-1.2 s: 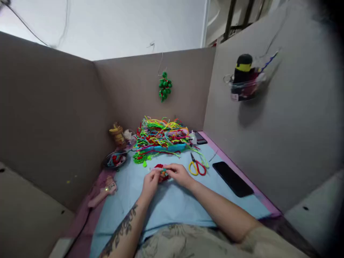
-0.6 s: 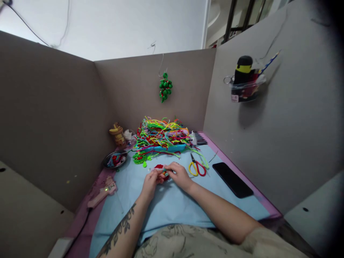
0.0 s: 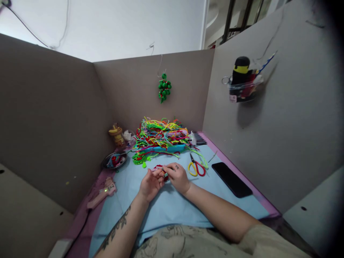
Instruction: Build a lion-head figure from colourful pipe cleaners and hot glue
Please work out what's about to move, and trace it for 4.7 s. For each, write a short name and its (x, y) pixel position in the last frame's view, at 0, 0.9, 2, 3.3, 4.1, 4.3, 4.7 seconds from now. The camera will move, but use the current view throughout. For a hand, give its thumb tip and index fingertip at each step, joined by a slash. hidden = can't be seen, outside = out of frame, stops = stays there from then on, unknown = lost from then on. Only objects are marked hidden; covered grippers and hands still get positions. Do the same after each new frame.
short coiled teal pipe cleaner: hidden hidden (159, 172) (152, 169) (138, 167) (136, 167) (156, 171)
thin metal rod: (157, 168) (155, 169) (162, 172) (161, 172) (164, 168) (175, 162) (176, 163)
left hand: (151, 168)/(161, 170) (156, 170)/(161, 169) (156, 170)/(155, 169) (153, 169)/(152, 165) (145, 166)/(142, 164) (144, 166)/(141, 163) (159, 174)/(159, 171)
right hand: (168, 171)/(162, 168) (166, 175)/(159, 171) (164, 176)/(161, 171) (164, 174)/(161, 174) (168, 170)/(166, 170) (176, 162)/(175, 163) (172, 166)/(170, 162)

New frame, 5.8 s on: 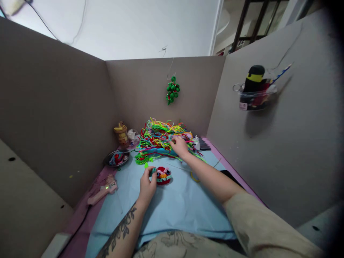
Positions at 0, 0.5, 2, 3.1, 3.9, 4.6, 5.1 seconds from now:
short coiled teal pipe cleaner: (153, 171) (152, 172) (146, 175) hidden (142, 178) stops
thin metal rod: (182, 168) (182, 168) (182, 168) (182, 168) (182, 168) (175, 164) (170, 165)
long teal pipe cleaner: hidden hidden hidden (177, 129) (170, 156) (140, 147) (153, 165)
left hand: (157, 172)/(156, 169) (158, 172)/(157, 170) (144, 180)/(145, 175) (164, 150)/(170, 143) (166, 165)/(166, 157) (137, 156)/(139, 154) (155, 166)/(156, 165)
right hand: (171, 141)/(172, 142) (173, 130)/(175, 135) (180, 141)/(182, 144) (185, 118)/(184, 123) (178, 142)/(177, 148) (177, 166)/(176, 164) (173, 166)/(169, 164)

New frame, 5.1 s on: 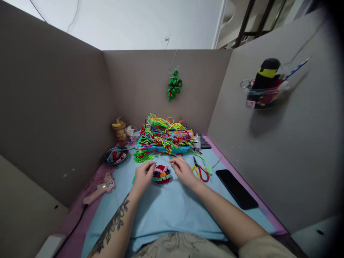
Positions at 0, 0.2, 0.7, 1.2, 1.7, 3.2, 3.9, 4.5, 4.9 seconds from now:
thin metal rod: (170, 164) (164, 171) (163, 172) (163, 171) (163, 171) (162, 173) (162, 172) (160, 171) (161, 174)
long teal pipe cleaner: (152, 164) (157, 170) (148, 171) (146, 173) (144, 175) (140, 176) stops
left hand: (155, 166)/(156, 164) (159, 170)/(161, 170) (162, 174)/(165, 176) (163, 174)/(165, 176) (164, 173)/(166, 178) (162, 177)/(164, 173) (163, 175)/(165, 176) (162, 171)/(161, 179) (163, 177)/(165, 176)
right hand: (174, 165)/(169, 164) (168, 173)/(163, 172) (166, 173)/(168, 174) (167, 173)/(164, 171) (168, 174)/(162, 172) (165, 174)/(165, 172) (168, 174)/(166, 175) (166, 175)/(164, 176) (165, 177)/(163, 177)

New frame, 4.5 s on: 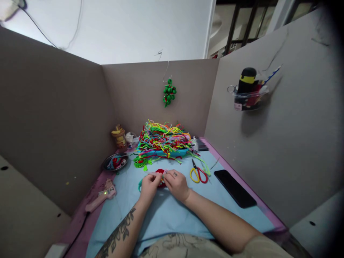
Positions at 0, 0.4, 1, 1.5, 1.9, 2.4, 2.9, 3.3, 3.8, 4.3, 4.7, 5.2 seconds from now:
thin metal rod: (160, 174) (161, 177) (160, 182) (160, 182) (159, 179) (159, 178) (159, 177) (159, 174) (158, 175) (158, 174) (159, 178) (159, 174)
long teal pipe cleaner: (141, 181) (141, 179) (142, 176) (142, 175) (142, 176) (142, 176) (141, 176) (142, 177) (148, 174) (163, 178) (143, 186) (164, 177)
left hand: (161, 174)/(161, 182) (162, 180)/(164, 179) (163, 183)/(167, 182) (163, 182)/(167, 181) (162, 180)/(166, 180) (162, 179)/(165, 179) (162, 179)/(165, 178) (162, 178)/(163, 178) (163, 176)/(164, 178) (162, 177)/(163, 178) (164, 181)/(167, 180) (163, 180)/(165, 178)

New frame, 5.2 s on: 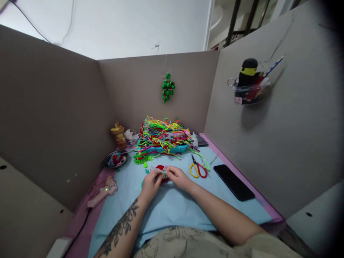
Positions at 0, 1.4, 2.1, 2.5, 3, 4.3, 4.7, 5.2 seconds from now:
long teal pipe cleaner: (164, 173) (161, 201) (164, 176) (162, 179) (162, 189) (159, 177) (165, 171) (165, 174)

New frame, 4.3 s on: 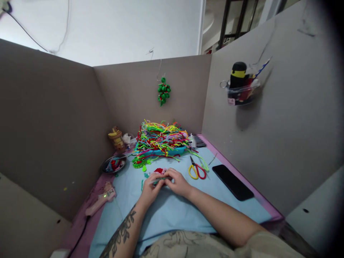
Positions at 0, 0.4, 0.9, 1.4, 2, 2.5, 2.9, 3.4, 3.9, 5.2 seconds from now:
long teal pipe cleaner: (158, 181) (164, 175) (164, 177) (164, 178) (163, 176) (163, 176) (164, 174) (163, 176) (164, 178) (165, 173)
right hand: (165, 180)/(162, 179) (167, 175)/(167, 177) (168, 176)/(167, 180) (167, 174)/(165, 173) (165, 176)/(166, 180) (166, 175)/(166, 178) (168, 174)/(165, 174) (167, 176)/(165, 178) (166, 178)/(163, 179) (168, 173)/(167, 176)

